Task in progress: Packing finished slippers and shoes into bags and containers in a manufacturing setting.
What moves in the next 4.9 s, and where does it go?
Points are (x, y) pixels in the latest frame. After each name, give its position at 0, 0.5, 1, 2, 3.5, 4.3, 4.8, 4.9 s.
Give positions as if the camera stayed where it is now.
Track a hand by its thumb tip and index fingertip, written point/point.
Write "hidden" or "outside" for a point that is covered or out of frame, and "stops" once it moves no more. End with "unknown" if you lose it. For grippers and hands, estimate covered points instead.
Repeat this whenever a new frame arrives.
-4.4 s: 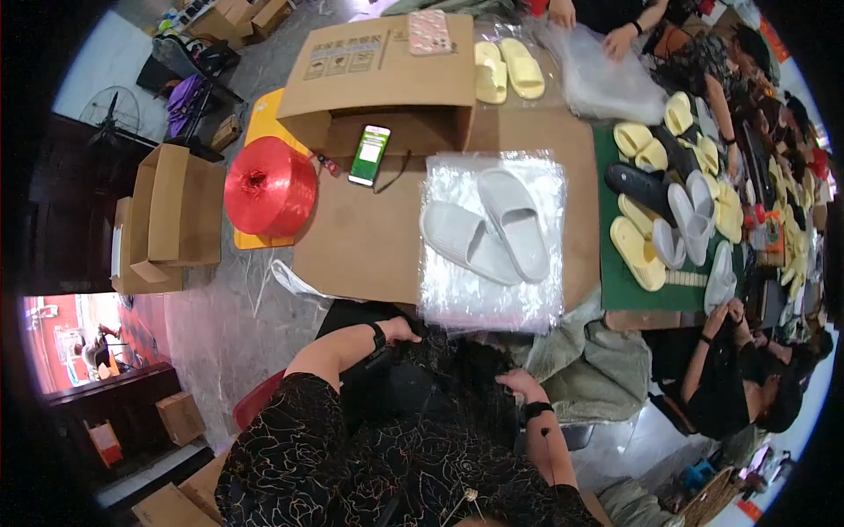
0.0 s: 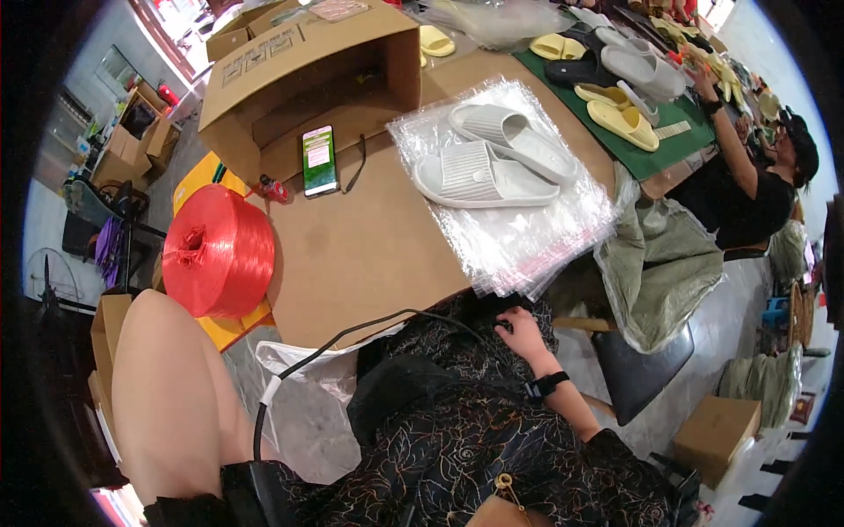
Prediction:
pair of light grey slippers: (498, 161) (498, 161) (498, 161) (498, 161) (476, 151) (607, 280) (545, 280) (553, 278)
clear plastic bag: (501, 191) (501, 191) (501, 191) (501, 191) (501, 191) (501, 191) (467, 173) (473, 171)
right hand: (498, 329)/(501, 318) (499, 330)/(502, 319) (511, 318)/(503, 312) (549, 212)/(570, 204) (474, 159)/(480, 153) (608, 275)/(602, 250) (554, 304)/(564, 292) (553, 299)/(565, 291)

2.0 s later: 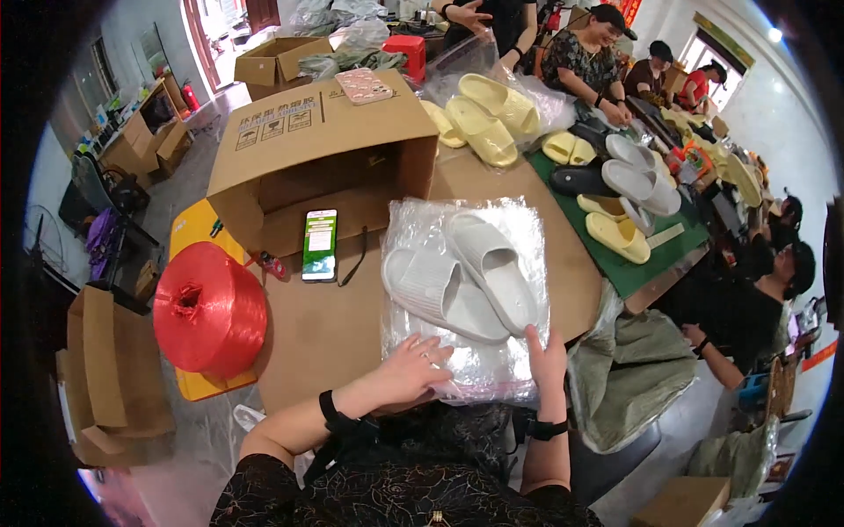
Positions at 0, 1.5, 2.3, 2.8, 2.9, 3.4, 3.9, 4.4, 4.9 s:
pair of light grey slippers: (468, 281) (467, 264) (567, 415) (513, 398) (520, 398) (470, 352) (477, 348) (464, 335) (465, 344)
clear plastic bag: (464, 300) (464, 300) (464, 300) (457, 302) (462, 305) (479, 310) (512, 315) (488, 294) (483, 295)
left hand: (431, 384)/(452, 374) (416, 401)/(440, 375) (474, 360)/(477, 324) (472, 335)/(477, 326) (477, 340)/(484, 331) (457, 369)/(479, 362) (452, 379)/(478, 368) (437, 356)/(464, 342) (460, 368)/(488, 359)
right hand: (529, 327)/(550, 317) (466, 266)/(472, 260) (573, 398)/(572, 373) (520, 413)/(532, 403) (521, 410)/(533, 402) (473, 356)/(485, 349) (475, 352)/(486, 349) (461, 346)/(471, 339) (470, 355)/(471, 352)

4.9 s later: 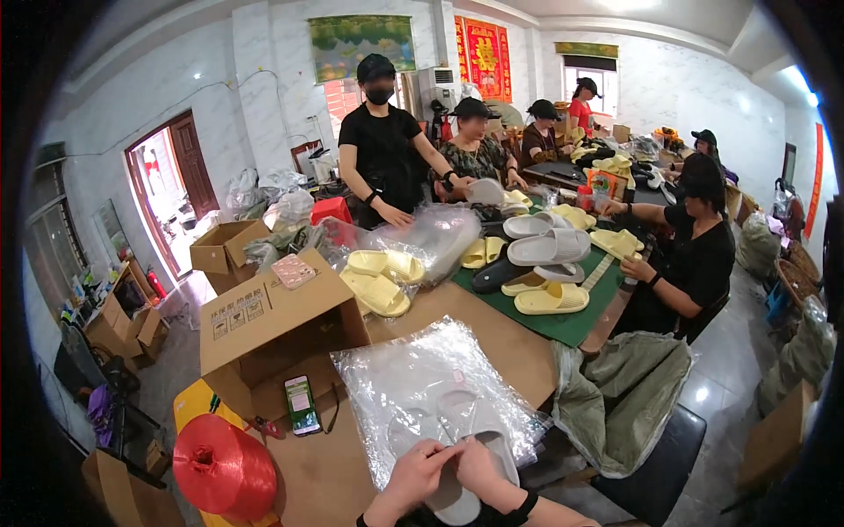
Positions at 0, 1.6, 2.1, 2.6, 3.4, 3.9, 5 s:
pair of light grey slippers: (451, 448) (434, 399) (442, 403) (442, 403) hidden hidden hidden
left hand: (442, 464)/(461, 448) (403, 489)/(379, 464) (445, 478)/(432, 454) (482, 453)/(466, 436) (693, 455)/(692, 436) unknown
right hand: (458, 455)/(458, 452) (430, 404)/(443, 386) (485, 484)/(476, 478) (600, 412)/(592, 417) (709, 518)/(705, 517) unknown

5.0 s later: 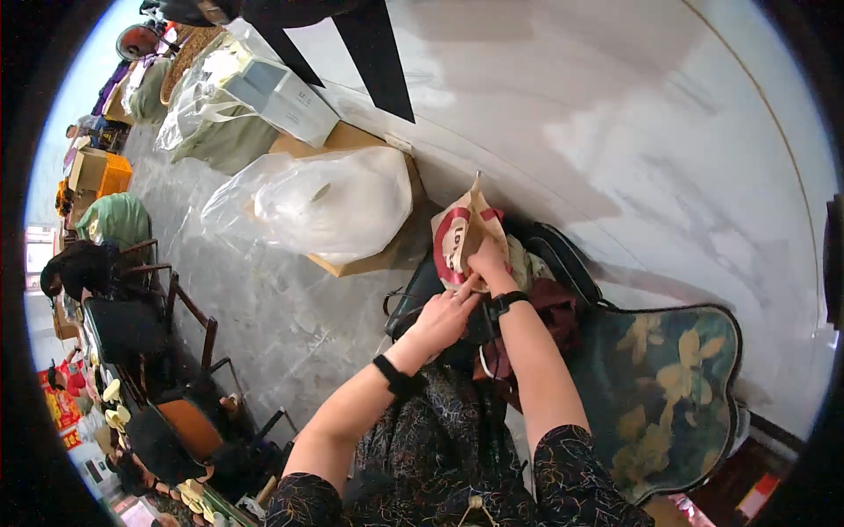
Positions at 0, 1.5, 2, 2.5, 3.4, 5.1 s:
white bottle with orange cap: hidden (432, 307) (447, 300) (455, 304) (374, 354) outside
small yellow snack packet: hidden hidden hidden hidden (501, 241) (289, 483)
beige tote bag with red handles: (464, 237) (488, 231) (488, 244) (520, 249) (488, 230) hidden
left hand: (467, 323)/(477, 296) (437, 342)/(422, 290) (450, 344)/(440, 293) (462, 346)/(448, 294) (418, 381)/(384, 325) outside
right hand: (475, 252)/(481, 234) (493, 234)/(493, 232) (488, 233)/(485, 221) (525, 262)/(525, 256) (514, 244)/(504, 239) outside

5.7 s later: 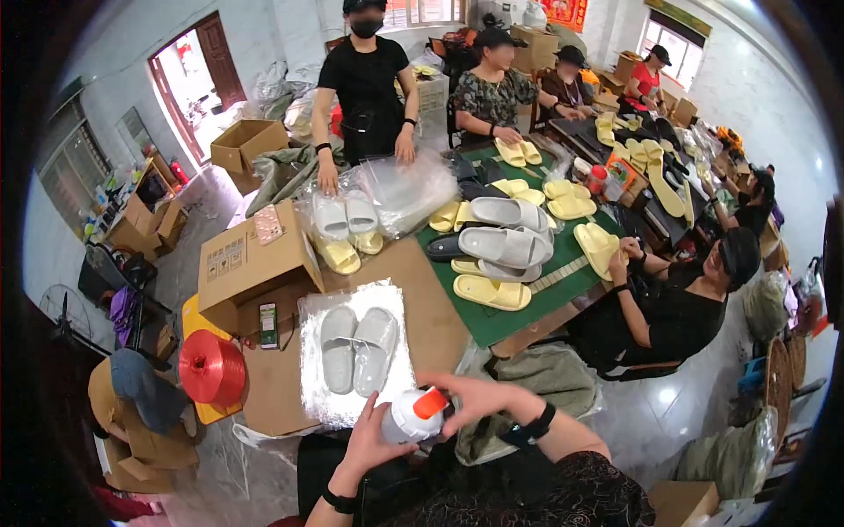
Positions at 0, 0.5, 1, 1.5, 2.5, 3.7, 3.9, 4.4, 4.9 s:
white bottle with orange cap: (413, 416) (490, 331) (546, 220) (544, 157) hidden hidden hidden hidden hidden
small yellow snack packet: (544, 225) (513, 174) (513, 174) hidden hidden hidden hidden hidden hidden
left hand: (413, 451)/(386, 407) (411, 422)/(385, 380) (359, 410)/(347, 396) (368, 399)/(356, 384) (362, 492)/(359, 497) (444, 486)/(448, 483) (440, 471)/(449, 474) (390, 473)/(387, 474) (379, 464)/(382, 468)
right hand: (443, 424)/(420, 367) (509, 341)/(534, 303) (571, 225)/(570, 227) (517, 240)/(524, 236) (451, 471)/(456, 458) (450, 498)/(452, 497) (431, 489)/(423, 484) (445, 464)/(445, 469) (425, 453)/(420, 453)

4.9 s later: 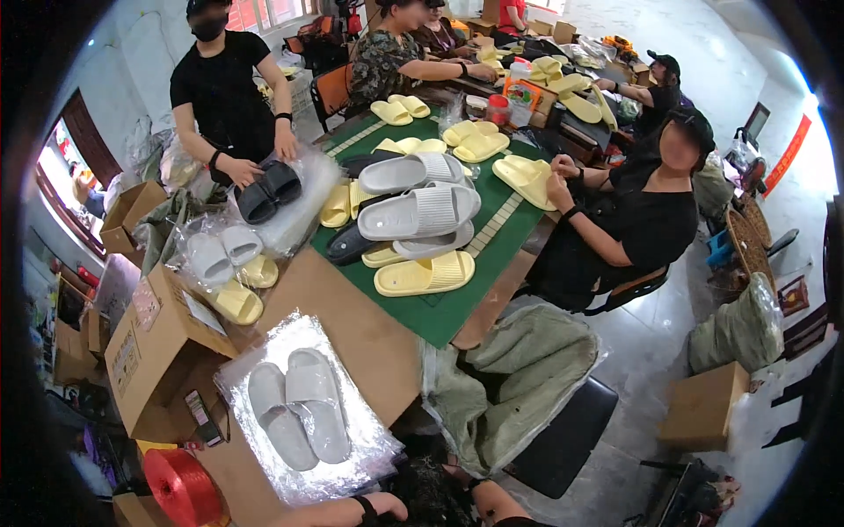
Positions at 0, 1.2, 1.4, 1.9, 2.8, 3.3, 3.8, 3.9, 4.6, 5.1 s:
left hand: (397, 514)/(402, 515) outside/(405, 523) (370, 518)/(375, 500) (353, 502)/(356, 478) (357, 495)/(361, 472) (358, 498)/(354, 472) (358, 494)/(349, 469) (358, 497)/(349, 471) (358, 508)/(354, 486) (355, 510)/(353, 489)

